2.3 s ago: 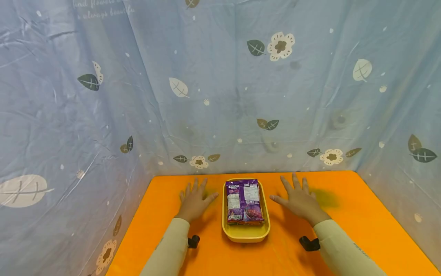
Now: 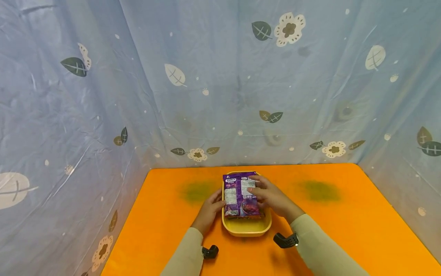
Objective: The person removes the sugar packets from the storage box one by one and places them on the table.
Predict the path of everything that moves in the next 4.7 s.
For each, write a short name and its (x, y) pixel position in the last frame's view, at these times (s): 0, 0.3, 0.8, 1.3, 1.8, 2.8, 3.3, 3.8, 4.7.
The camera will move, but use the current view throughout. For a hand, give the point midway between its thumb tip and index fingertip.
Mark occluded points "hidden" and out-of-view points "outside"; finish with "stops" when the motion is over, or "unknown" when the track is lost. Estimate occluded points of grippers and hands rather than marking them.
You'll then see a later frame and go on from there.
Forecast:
purple candy packet: (242, 195) (242, 195) (242, 196) (244, 194) (252, 188) (281, 177) (289, 181) (289, 188) (289, 191)
right hand: (250, 183) (247, 189) (247, 190) (250, 188) (262, 181) (290, 172) (298, 174) (296, 181) (304, 185)

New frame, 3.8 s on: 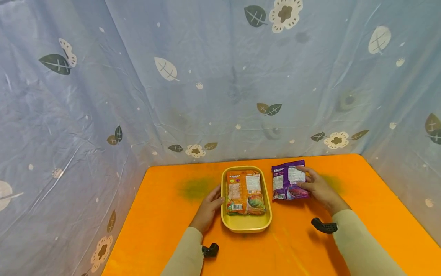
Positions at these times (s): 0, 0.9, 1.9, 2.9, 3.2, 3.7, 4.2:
right hand: (298, 174) (305, 178) (322, 177) (306, 162) (297, 166) (273, 175) (258, 179)

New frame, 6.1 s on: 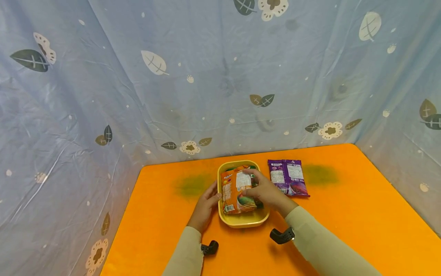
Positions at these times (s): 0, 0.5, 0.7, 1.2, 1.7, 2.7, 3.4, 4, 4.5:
orange candy packet: (238, 190) (238, 190) (238, 190) (238, 189) (239, 188) (241, 185) (257, 180) (279, 178) (297, 176)
right hand: (243, 181) (243, 182) (243, 182) (244, 181) (246, 178) (251, 174) (268, 169) (290, 169) (310, 167)

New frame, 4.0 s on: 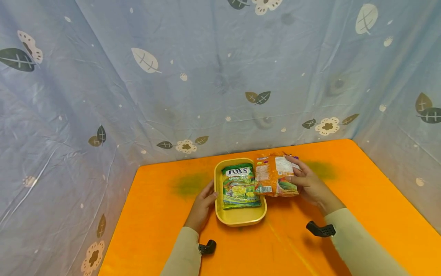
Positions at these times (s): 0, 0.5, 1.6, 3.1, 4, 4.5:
orange candy packet: (276, 176) (294, 173) (322, 175) stops
right hand: (287, 166) (307, 164) (338, 167) (351, 161) (313, 157) (290, 161)

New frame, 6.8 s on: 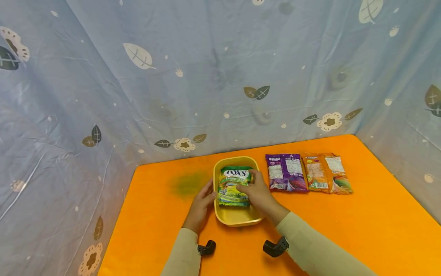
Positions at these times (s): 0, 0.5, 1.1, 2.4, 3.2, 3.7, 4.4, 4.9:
green Fox's candy packet: (236, 187) (236, 186) (234, 186) (235, 181) (243, 176) (258, 173) (285, 183) (298, 197)
right hand: (244, 178) (241, 178) (241, 179) (246, 176) (257, 171) (273, 170) (301, 179) (315, 192)

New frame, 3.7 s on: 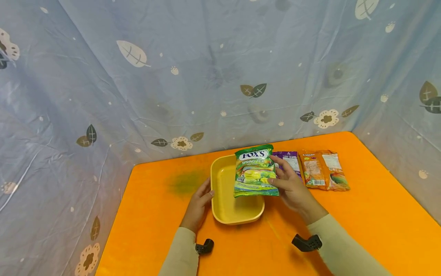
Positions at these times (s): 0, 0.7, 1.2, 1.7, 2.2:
green Fox's candy packet: (256, 171) (282, 181) (295, 195) (299, 210) (297, 214)
right hand: (270, 167) (298, 177) (312, 190) (315, 204) (313, 208)

